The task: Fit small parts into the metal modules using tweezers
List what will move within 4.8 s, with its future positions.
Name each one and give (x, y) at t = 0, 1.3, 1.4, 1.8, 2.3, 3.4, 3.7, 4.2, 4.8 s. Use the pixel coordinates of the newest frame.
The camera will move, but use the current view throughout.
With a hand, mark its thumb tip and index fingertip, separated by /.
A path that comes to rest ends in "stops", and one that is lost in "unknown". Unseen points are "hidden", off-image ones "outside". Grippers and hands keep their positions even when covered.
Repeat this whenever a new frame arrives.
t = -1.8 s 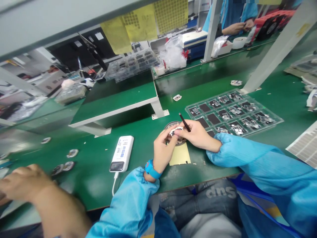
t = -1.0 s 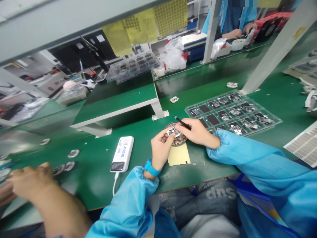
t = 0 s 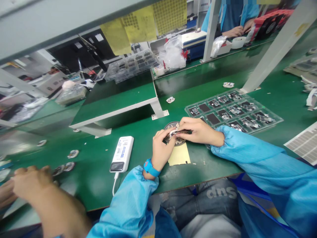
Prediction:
black tweezers: (184, 132) (184, 124) (184, 123) (185, 125) (186, 124) (182, 125) (184, 143) (184, 144) (197, 120)
small white metal module: (173, 133) (174, 131) (173, 131) (174, 132) (157, 127) (131, 119) (124, 116) stops
small white metal module: (170, 100) (170, 100) (170, 100) (170, 100) (170, 100) (153, 115) (148, 120) (166, 128) (173, 139)
left hand: (175, 136)/(176, 129) (171, 134)/(171, 128) (170, 134)/(171, 128) (171, 134)/(171, 128) (156, 128)/(157, 123) (152, 101)/(150, 102) (149, 118)/(147, 116) (171, 128)/(171, 123) (179, 135)/(179, 132)
right hand: (179, 136)/(176, 133) (181, 126)/(178, 125) (182, 126)/(177, 125) (182, 127)/(178, 126) (182, 127)/(180, 127) (178, 130)/(183, 135) (182, 154)/(181, 153) (183, 156)/(182, 155) (187, 131)/(187, 128)

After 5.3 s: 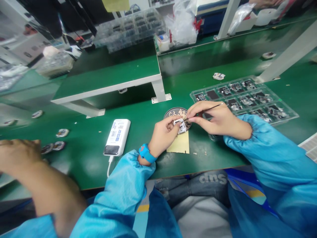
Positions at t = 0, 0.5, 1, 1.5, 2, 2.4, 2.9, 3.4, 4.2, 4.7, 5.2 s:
black tweezers: (204, 111) (203, 112) (201, 110) (210, 95) (213, 90) (202, 90) (196, 111) (191, 109) (191, 109) stops
small white metal module: (180, 126) (180, 126) (181, 125) (177, 119) (182, 122) (182, 124) (178, 117) (180, 116) (182, 115) (183, 116) (184, 118)
small screen with circuit board: (200, 97) (200, 97) (200, 97) (200, 97) (200, 97) (202, 96) (182, 114) (180, 117) stops
left hand: (182, 124)/(182, 118) (181, 123)/(182, 118) (181, 120)/(183, 115) (176, 115)/(176, 110) (181, 121)/(177, 116) (182, 119)/(180, 119) (173, 116)/(176, 108) (180, 123)/(178, 108) (182, 123)/(178, 109) (183, 123)/(179, 108) (185, 125)/(181, 110)
right hand: (191, 119)/(189, 120) (191, 121)/(187, 119) (190, 121)/(187, 117) (202, 105)/(201, 105) (210, 93)/(211, 90) (202, 96)/(203, 92) (185, 118)/(184, 115) (182, 118)/(186, 120) (182, 118)/(187, 120) (183, 118)/(185, 111) (182, 121)/(185, 113)

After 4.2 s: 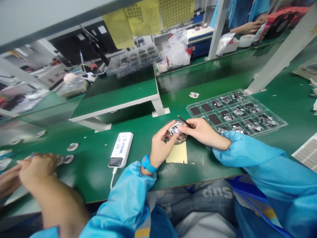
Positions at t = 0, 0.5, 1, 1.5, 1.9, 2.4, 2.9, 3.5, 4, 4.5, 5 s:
black tweezers: (186, 122) (188, 122) (188, 122) (188, 123) (188, 124) (189, 121) (189, 121) (186, 128) (184, 130) (188, 123) (191, 119)
small white metal module: (175, 129) (175, 129) (176, 130) (176, 131) (176, 131) (175, 130) (173, 129) (174, 128) (173, 131) (157, 122) (142, 110)
small screen with circuit board: (175, 130) (176, 130) (176, 131) (176, 132) (175, 132) (175, 131) (172, 131) (173, 130) (172, 133) (157, 123) hidden
left hand: (178, 135)/(175, 122) (179, 135)/(175, 122) (180, 137)/(178, 123) (180, 135)/(178, 123) (179, 133)/(177, 124) (178, 132)/(176, 128) (174, 131)/(175, 127) (175, 132)/(176, 128) (174, 133)/(176, 129) (155, 123)/(156, 120) (153, 115)/(151, 119)
right hand: (178, 130)/(183, 132) (178, 130)/(180, 124) (178, 133)/(181, 125) (178, 131)/(180, 125) (177, 132)/(180, 129) (177, 131)/(183, 130) (177, 131)/(177, 120) (181, 131)/(177, 127) (181, 132)/(177, 130) (184, 126)/(181, 124) (186, 121)/(184, 120)

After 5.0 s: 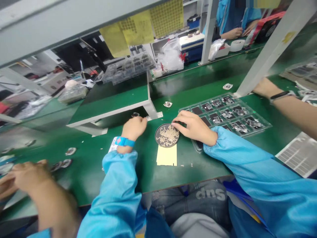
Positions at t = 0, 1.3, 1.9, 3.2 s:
black tweezers: (179, 123) (173, 146) (186, 125) (182, 130)
small white metal module: (136, 115) (109, 124) stops
small white metal module: (168, 104) (161, 137) (162, 139) (165, 139)
left hand: (147, 119)/(145, 123) (171, 142)/(167, 129) (170, 137)/(171, 133) (168, 138)/(171, 131)
right hand: (174, 125)/(173, 124) (169, 155)/(172, 153) (175, 133)/(175, 131) (172, 137)/(169, 135)

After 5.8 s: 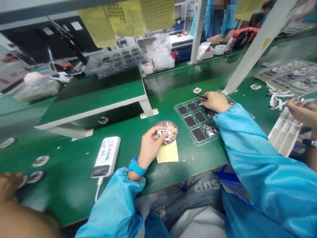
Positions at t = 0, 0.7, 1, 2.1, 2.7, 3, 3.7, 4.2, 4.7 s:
black tweezers: (202, 97) (178, 119) (181, 116) (176, 121) (174, 121) (174, 121) (175, 121) (175, 119) (173, 120)
small white metal module: (163, 134) (166, 141) (163, 133) (163, 130) (164, 130) stops
small screen with circuit board: (202, 103) (168, 129) (167, 125) (164, 130) stops
left hand: (168, 132)/(165, 128) (169, 132)/(168, 134) (160, 128)/(164, 126) (168, 134)/(165, 123) (170, 135)/(165, 123) (170, 134)/(166, 124) (168, 133)/(167, 127) (169, 132)/(166, 127) (168, 130)/(166, 125)
right hand: (201, 104)/(204, 99) (169, 127)/(167, 122) (171, 126)/(170, 122) (167, 129)/(173, 133) (168, 132)/(168, 124) (168, 131)/(168, 125) (168, 132)/(168, 128) (165, 132)/(170, 128) (165, 131)/(166, 127)

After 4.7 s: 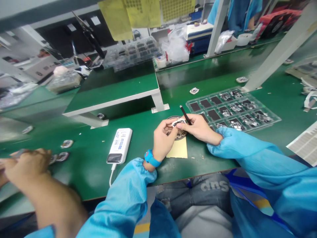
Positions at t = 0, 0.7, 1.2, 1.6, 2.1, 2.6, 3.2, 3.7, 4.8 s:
black tweezers: (186, 116) (185, 116) (188, 119) (186, 126) (186, 118) (187, 121) (184, 123) (187, 116) (203, 101)
small white metal module: (178, 123) (181, 121) (178, 121) (177, 124) (155, 119) (129, 105) stops
small screen with circuit board: (178, 124) (181, 121) (178, 122) (177, 125) (155, 119) (129, 105) stops
round dish of small parts: (176, 129) (176, 129) (176, 129) (176, 129) (176, 129) (176, 129) (176, 129) (176, 129) (192, 109)
left hand: (180, 126)/(177, 121) (180, 125)/(177, 121) (176, 127)/(178, 122) (175, 129)/(178, 122) (152, 120)/(154, 115) (153, 118)/(146, 111) (138, 105)/(133, 103) (142, 110)/(139, 107) (175, 133)/(171, 127)
right hand: (177, 126)/(178, 122) (176, 125)/(178, 121) (182, 125)/(179, 122) (182, 128)/(177, 124) (184, 121)/(182, 120) (184, 124)/(180, 122) (181, 126)/(177, 125) (186, 120)/(185, 117) (202, 103)/(197, 100)

